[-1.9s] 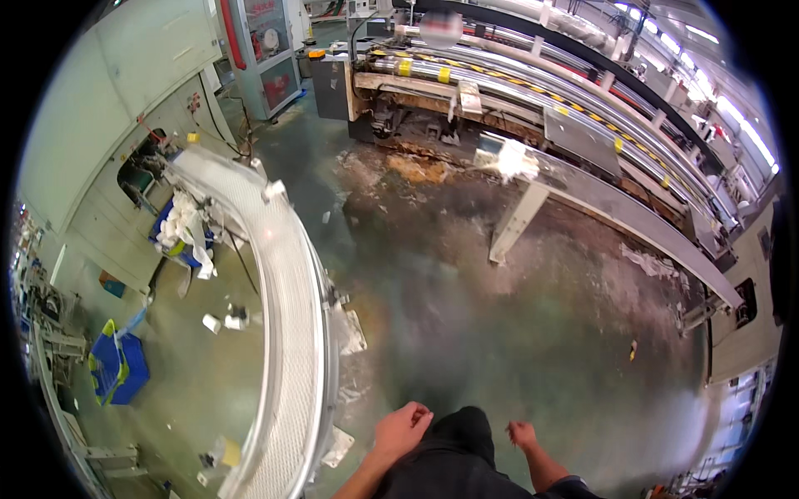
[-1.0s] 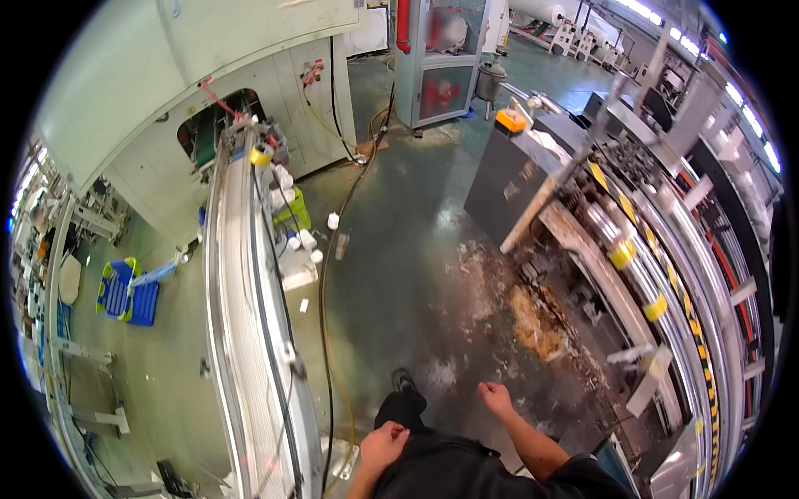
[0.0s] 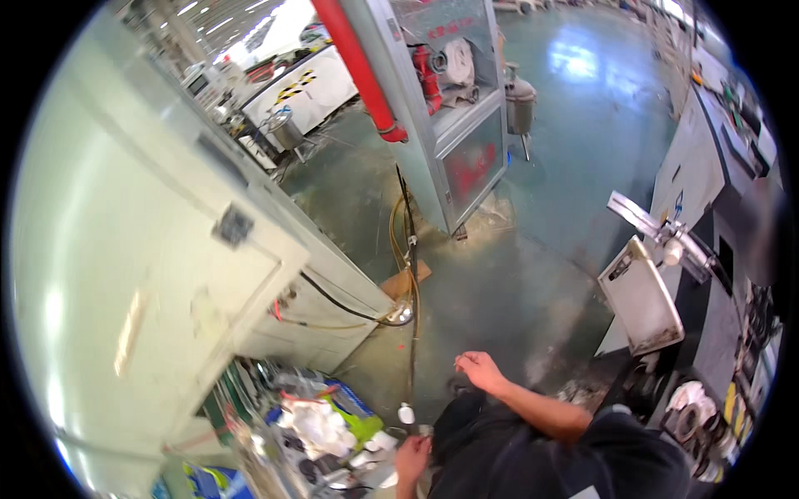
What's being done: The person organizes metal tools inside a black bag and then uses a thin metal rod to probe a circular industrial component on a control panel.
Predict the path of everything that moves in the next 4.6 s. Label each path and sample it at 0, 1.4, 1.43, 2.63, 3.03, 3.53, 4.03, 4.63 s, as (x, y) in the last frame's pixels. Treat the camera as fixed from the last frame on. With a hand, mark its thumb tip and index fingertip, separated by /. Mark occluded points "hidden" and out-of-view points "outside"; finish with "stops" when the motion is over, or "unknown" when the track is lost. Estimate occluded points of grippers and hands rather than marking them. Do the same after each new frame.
thin metal rod (hex key): hidden (333, 153) (330, 150) (248, 143) (228, 153) (209, 159) (201, 146) (199, 153)
left hand: (427, 442)/(423, 443) (329, 150)/(330, 156) (325, 148)/(326, 154) (249, 137)/(249, 140) (230, 147)/(231, 150) (210, 156)/(210, 159) (194, 166)/(195, 168) (201, 155)/(196, 158)
right hand: (455, 361)/(454, 370) (334, 152)/(333, 158) (331, 150)/(330, 156) (251, 143)/(253, 143) (229, 153)/(232, 151) (212, 158)/(213, 158) (201, 149)/(204, 149) (199, 154)/(202, 152)

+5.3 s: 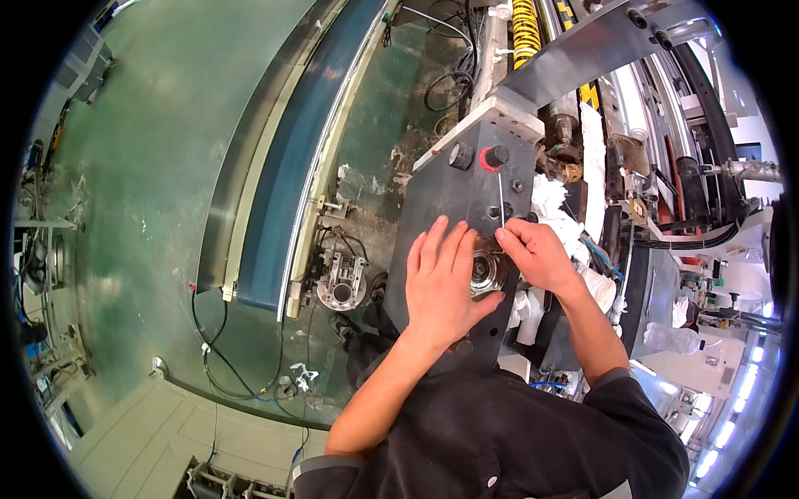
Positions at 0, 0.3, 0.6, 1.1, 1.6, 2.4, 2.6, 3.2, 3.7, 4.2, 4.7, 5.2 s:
thin metal rod (hex key): (502, 201) (495, 203) (474, 211) (479, 203) (477, 204) (474, 208) (467, 203) (456, 206) hidden hidden hidden hidden
round metal bearing housing: (479, 269) (477, 270) (478, 271) (481, 270) (483, 267) (483, 270) (480, 266) (481, 269) (472, 286) (471, 275) (470, 265) (468, 254)
left hand: (493, 293)/(473, 233) (492, 293)/(474, 232) (492, 291)/(475, 232) (493, 288)/(478, 233) (493, 283)/(479, 231) (492, 285)/(478, 230) (492, 286)/(473, 225) (490, 295)/(467, 230) (486, 293)/(469, 231) (490, 288)/(470, 236) (472, 281)/(463, 245) (466, 280)/(461, 236)
right hand: (499, 234)/(513, 247) (497, 238)/(515, 245) (494, 244)/(511, 242) (494, 238)/(512, 242) (494, 238)/(505, 240) (492, 243)/(506, 234) (487, 239)/(495, 223) (475, 224)/(484, 213) (414, 221)/(425, 206) (419, 247)/(419, 237) (427, 288)/(422, 272) (440, 297)/(438, 282)

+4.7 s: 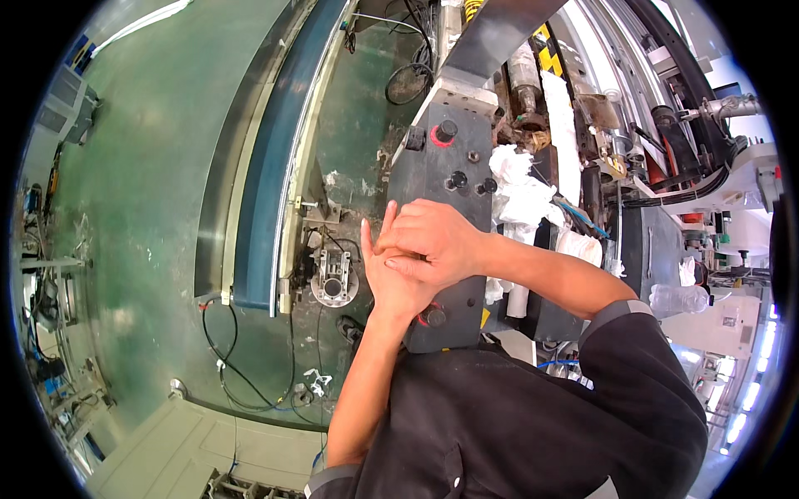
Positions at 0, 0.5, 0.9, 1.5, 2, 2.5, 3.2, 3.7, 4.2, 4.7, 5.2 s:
thin metal rod (hex key): hidden hidden hidden (464, 228) (468, 240) (472, 251) (474, 252) (472, 244) (470, 237) (486, 257) (476, 244)
round metal bearing housing: (437, 239) (434, 229) (438, 237) (441, 241) (441, 242) (444, 240) (449, 239) (449, 243) stops
left hand: (444, 257)/(430, 223) (438, 255)/(426, 213) (437, 261)/(418, 208) (454, 277)/(420, 208) (456, 275)/(421, 207) (462, 267)/(420, 208) (466, 269)/(429, 206) (459, 279)/(445, 206) (469, 271)/(455, 210) stops
right hand: (393, 264)/(387, 250) (408, 272)/(403, 258) (424, 276)/(424, 262) (469, 237)/(476, 233) (457, 228)/(467, 233) (478, 251)/(483, 258) (477, 252)/(484, 266) (477, 246)/(492, 255) (476, 242)/(492, 251) (481, 234)/(491, 275) (476, 237)/(502, 274)

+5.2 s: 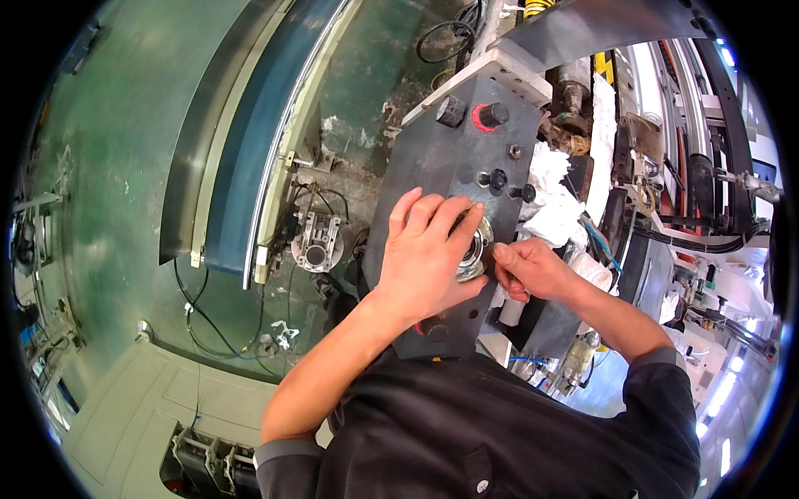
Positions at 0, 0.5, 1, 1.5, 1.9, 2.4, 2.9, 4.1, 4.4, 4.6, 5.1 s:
thin metal rod (hex key): (492, 248) (491, 244) (487, 244) (526, 236) (477, 268) (479, 262) (481, 260) (509, 281) (493, 257) stops
round metal bearing housing: (468, 249) (468, 246) (462, 246) (462, 245) (462, 244) (463, 245) (471, 243) (481, 240) (480, 239) (480, 245) (477, 248)
left hand: (475, 278)/(481, 210) (471, 278)/(482, 209) (465, 279)/(479, 209) (465, 283)/(478, 207) (446, 282)/(466, 199) (464, 286)/(476, 202) (479, 276)/(472, 205) (480, 266)/(474, 203) (478, 269)/(472, 206) stops
right hand: (496, 243)/(511, 287) (496, 246)/(516, 263) (495, 253)/(498, 242) (527, 245)/(526, 245) (484, 275)/(484, 277) (487, 268)/(491, 269) (493, 261)/(495, 265) (494, 254)/(495, 275) (490, 253)/(494, 278) (489, 255)/(498, 281) (489, 263)/(502, 284)

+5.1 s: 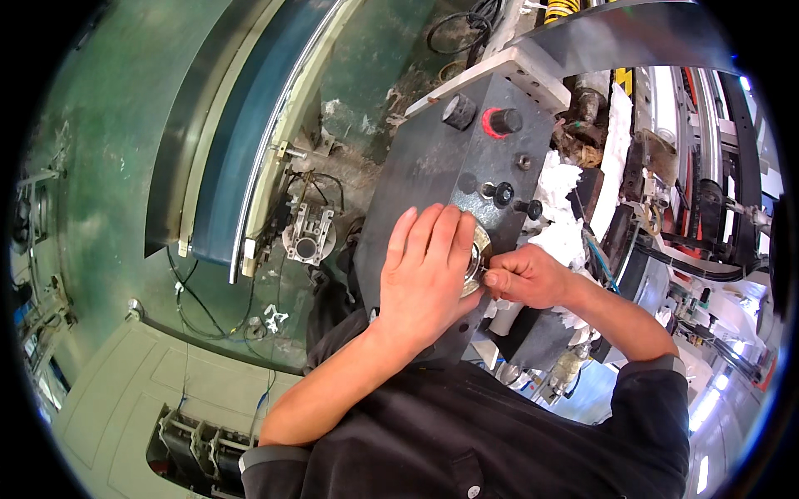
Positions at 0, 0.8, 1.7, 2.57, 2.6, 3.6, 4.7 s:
thin metal rod (hex key): (484, 269) (487, 263) hidden hidden hidden (509, 271) (496, 282)
left hand: (468, 285)/(469, 219) (470, 288)/(471, 218) (459, 305)/(474, 225) (467, 301)/(474, 217) (466, 300)/(474, 217) (469, 295)/(475, 214) (457, 302)/(474, 214)
right hand: (485, 277)/(496, 297) (489, 279)/(508, 278) (486, 286)/(515, 276) (579, 247)/(546, 277) (579, 247)/(546, 278) (529, 270)/(523, 248) (534, 307)/(529, 294)

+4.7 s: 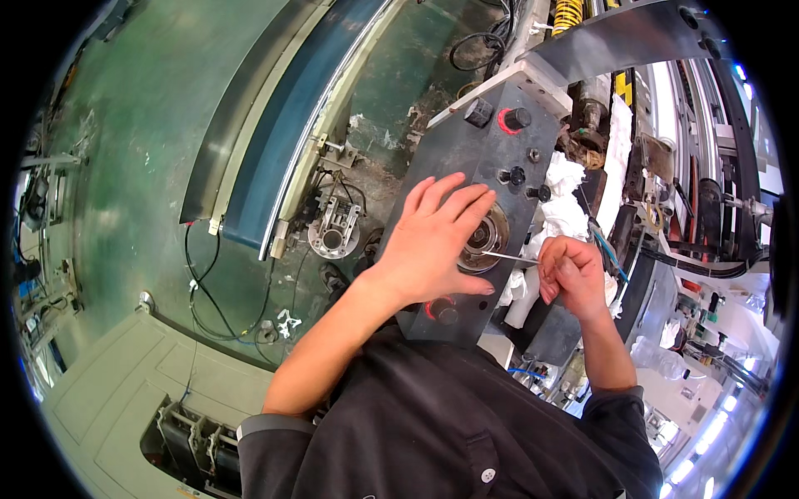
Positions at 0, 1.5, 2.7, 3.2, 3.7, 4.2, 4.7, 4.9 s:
left hand: (476, 281)/(491, 196) (484, 272)/(498, 202) (476, 273)/(491, 203) (478, 272)/(493, 202) (488, 265)/(500, 204) (489, 262)/(505, 212) stops
right hand: (547, 276)/(542, 270) (503, 259)/(512, 275) (507, 257)/(522, 272) (513, 255)/(530, 250) (502, 262)/(516, 275) (501, 258)/(510, 292) (501, 266)/(517, 289) (503, 266)/(519, 285)

